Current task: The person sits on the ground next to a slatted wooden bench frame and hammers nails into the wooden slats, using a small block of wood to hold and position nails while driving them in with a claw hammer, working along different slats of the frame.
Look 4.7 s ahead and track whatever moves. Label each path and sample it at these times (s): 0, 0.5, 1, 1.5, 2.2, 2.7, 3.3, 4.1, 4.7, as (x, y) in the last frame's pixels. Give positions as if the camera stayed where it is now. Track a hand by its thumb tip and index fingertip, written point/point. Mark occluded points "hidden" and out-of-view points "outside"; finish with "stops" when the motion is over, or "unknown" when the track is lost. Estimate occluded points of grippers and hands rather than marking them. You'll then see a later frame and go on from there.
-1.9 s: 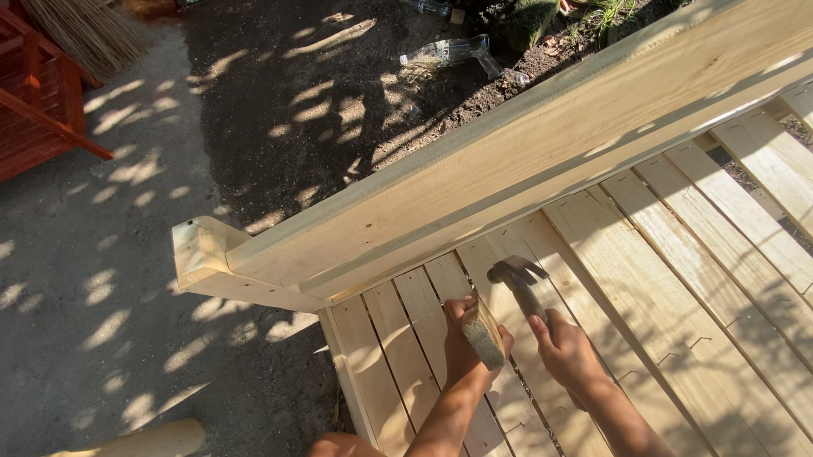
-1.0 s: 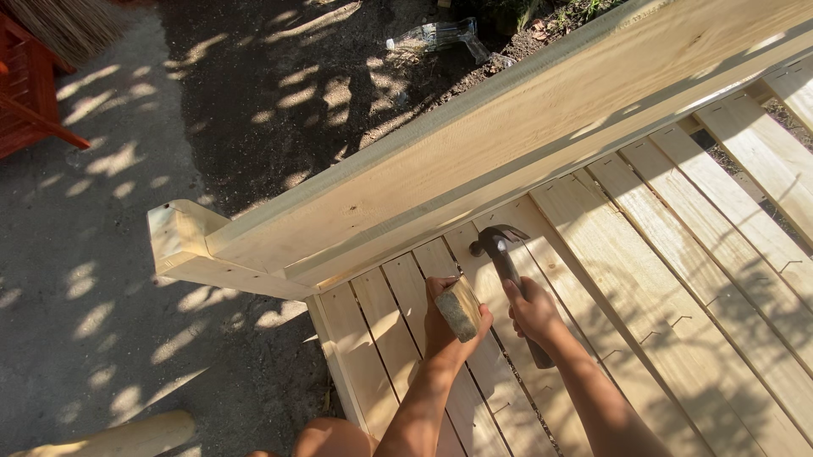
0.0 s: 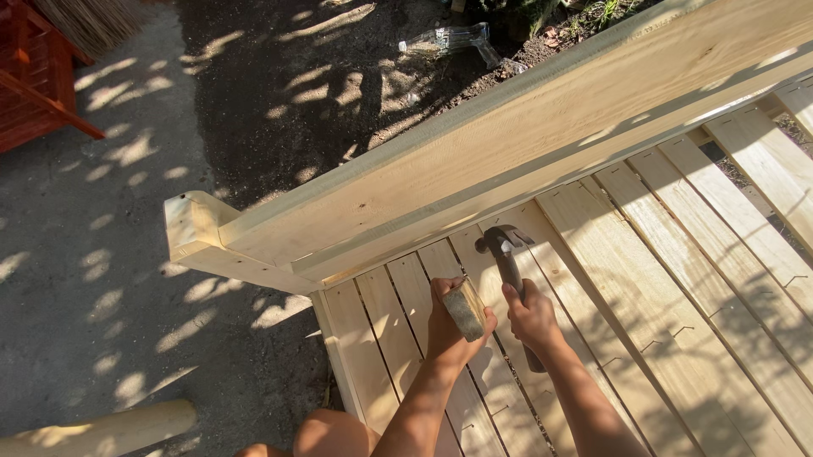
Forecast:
claw hammer: (508, 267) (513, 277) (508, 267) (513, 257) (499, 246) (511, 245) (500, 253) (611, 340) (648, 331)
small wooden block: (465, 310) (451, 284) (443, 258) (440, 254) (442, 254) (443, 259) (442, 264) (470, 308) (532, 283)
left hand: (490, 311)/(461, 285) (482, 294)/(438, 261) (475, 280)/(442, 246) (473, 276)/(443, 242) (472, 277)/(440, 243) (476, 279)/(441, 244) (474, 284)/(431, 244) (496, 321)/(483, 300) (559, 308)/(520, 278)
right hand: (505, 285)/(511, 297) (510, 296)/(515, 306) (505, 288)/(512, 294) (507, 281)/(512, 284) (496, 264)/(504, 279) (508, 268)/(518, 276) (495, 274)/(505, 267) (607, 350)/(592, 362) (648, 380)/(660, 371)

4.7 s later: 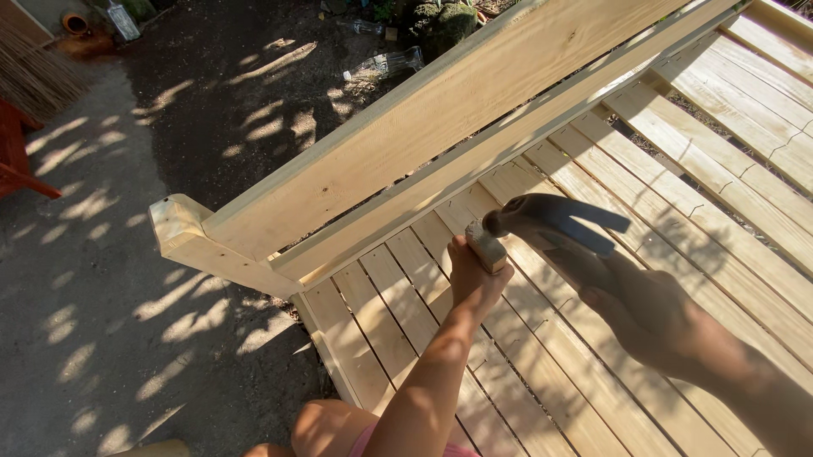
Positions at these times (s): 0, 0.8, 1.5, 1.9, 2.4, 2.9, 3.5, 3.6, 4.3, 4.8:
claw hammer: (572, 251) (548, 273) (540, 272) (564, 264) (495, 229) (605, 212) (577, 233) (548, 227) (500, 198) (484, 208)
small wooden block: (485, 246) (496, 255) (470, 278) (529, 235) (528, 246) (524, 251) (511, 254) (510, 254) (498, 253) (483, 245)
left hand: (511, 262)/(475, 244) (521, 264)/(486, 248) (499, 278)/(468, 261) (532, 243)/(501, 235) (539, 255)/(503, 243) (538, 262)/(502, 246) (531, 262)/(494, 247) (529, 264)/(494, 249) (520, 258)/(486, 247) (502, 252)/(473, 236)
right hand: (577, 289)/(588, 282) (573, 314)/(587, 308) (542, 281)/(535, 299) (562, 271)/(558, 291) (508, 250)/(509, 243) (628, 243)/(614, 251) (588, 251)/(582, 266) (552, 239)/(550, 256) (503, 218)/(511, 223) (487, 216)/(496, 218)

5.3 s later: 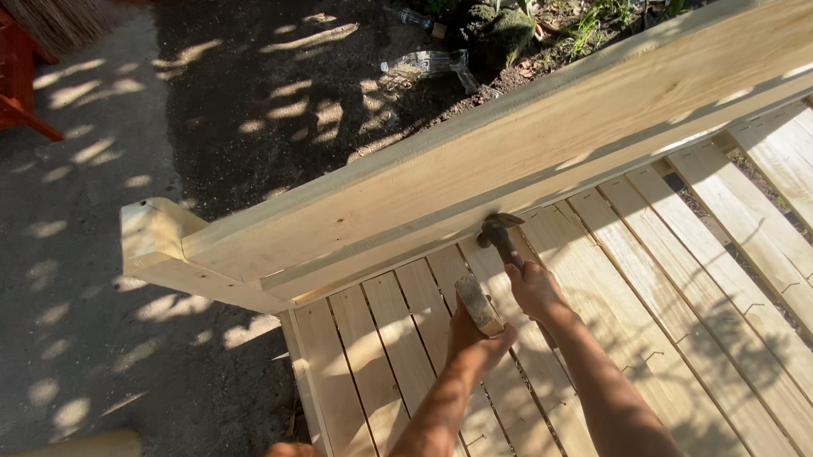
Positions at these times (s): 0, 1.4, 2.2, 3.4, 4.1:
claw hammer: (506, 248) (499, 249) (658, 333) (664, 345) (647, 329)
small wooden block: (479, 307) (472, 316) (471, 324) (496, 325) (486, 306)
left hand: (511, 319)/(484, 293) (502, 334)/(484, 314) (502, 339)/(478, 305) (523, 326)/(507, 286) (515, 311)/(504, 298)
right hand: (511, 260)/(523, 273) (493, 262)/(508, 277) (646, 346)/(668, 337) (591, 348)/(586, 325) (643, 357)/(667, 343)

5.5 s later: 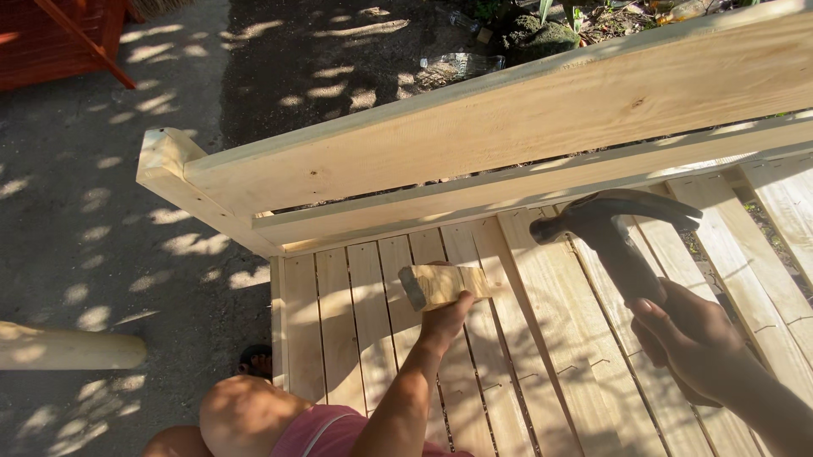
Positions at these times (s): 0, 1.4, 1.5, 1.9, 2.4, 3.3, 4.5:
claw hammer: (625, 261) (449, 288) (438, 264) (446, 265) (545, 245) (540, 271) (538, 262)
small wooden block: (445, 284) (457, 294) (453, 288) (438, 298) (471, 285) (513, 306) (474, 235)
left hand: (475, 283)/(465, 268) (487, 286)/(482, 273) (484, 280)/(469, 255) (481, 286)/(473, 278) (494, 281)/(468, 254) (528, 301)/(496, 279) (498, 263)/(478, 243)
right hand: (633, 303)/(642, 320) (488, 312)/(507, 285) (497, 294)/(525, 269) (491, 287)/(519, 272) (564, 274)/(581, 283) (539, 296)/(554, 300) (531, 283)/(542, 290)

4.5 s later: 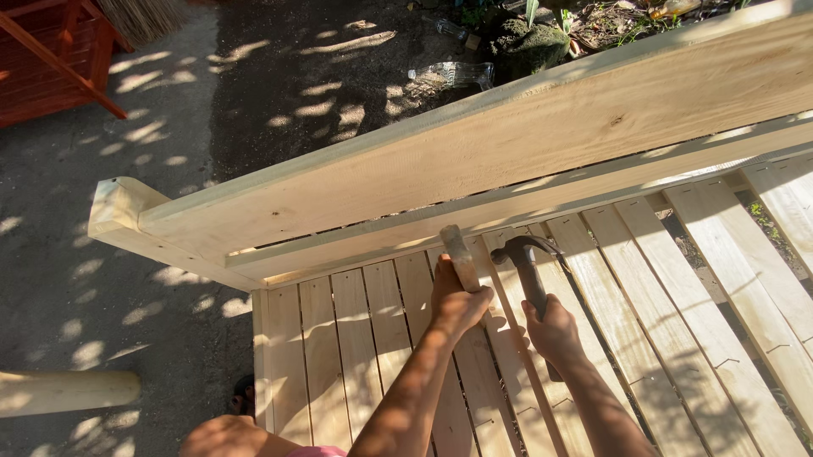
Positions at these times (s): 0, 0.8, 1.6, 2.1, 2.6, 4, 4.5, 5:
claw hammer: (531, 282) (528, 275) (508, 261) (495, 257) (487, 252) (609, 342) (626, 361) (649, 352)
small wooden block: (460, 259) (497, 306) (484, 306) (474, 310) (466, 314) (492, 306) (536, 257) (631, 234)
left hand: (486, 288)/(464, 267) (511, 313)/(489, 290) (492, 311)/(484, 295) (491, 321)/(480, 302) (488, 313)/(467, 292) (534, 319)/(520, 302) (572, 284)/(537, 235) (641, 284)/(592, 227)
right hand: (526, 303)/(538, 309) (521, 298)/(530, 306) (499, 290)/(516, 290) (498, 286)/(512, 293) (492, 285)/(506, 286) (603, 355)/(600, 373) (624, 379)/(623, 399) (638, 369)/(636, 384)

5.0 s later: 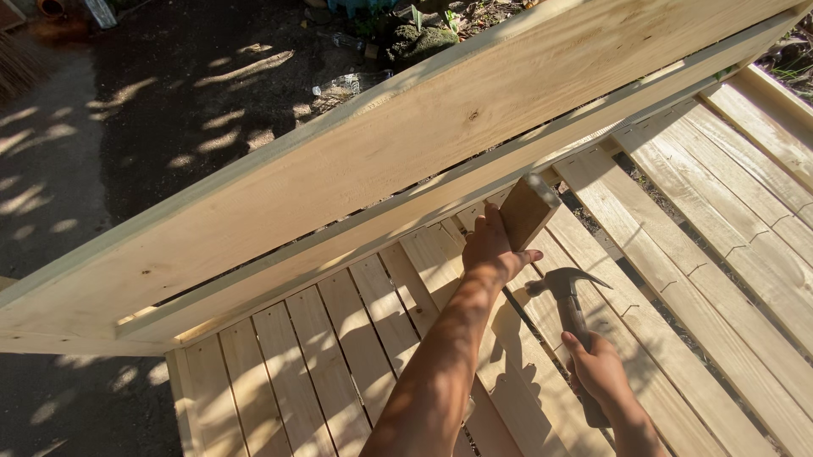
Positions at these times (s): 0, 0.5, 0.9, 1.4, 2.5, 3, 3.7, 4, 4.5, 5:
claw hammer: (570, 315) (558, 310) (546, 300) (544, 302) (535, 354) (544, 324) (543, 315) (544, 312) (547, 302) (502, 276)
small wooden block: (527, 212) (549, 272) (506, 293) (433, 319) (433, 288) (441, 238) (411, 337) (392, 319) (432, 319) (406, 331)
left hand: (544, 256)/(495, 212) (533, 291)/(519, 260) (518, 302)/(490, 277) (460, 322)/(428, 300) (468, 292)/(452, 275) (463, 262)/(433, 236) (438, 326)/(414, 308) (419, 319)/(407, 308) (453, 314)/(432, 297) (440, 323)/(410, 302)
right hand: (564, 334)/(566, 347) (549, 319)/(554, 325) (540, 319)/(545, 333) (536, 328)/(538, 344) (531, 374)/(540, 391) (538, 355)/(558, 361) (533, 336)/(548, 349) (533, 333)/(545, 344) (543, 337)/(550, 336) (503, 285)/(510, 297)

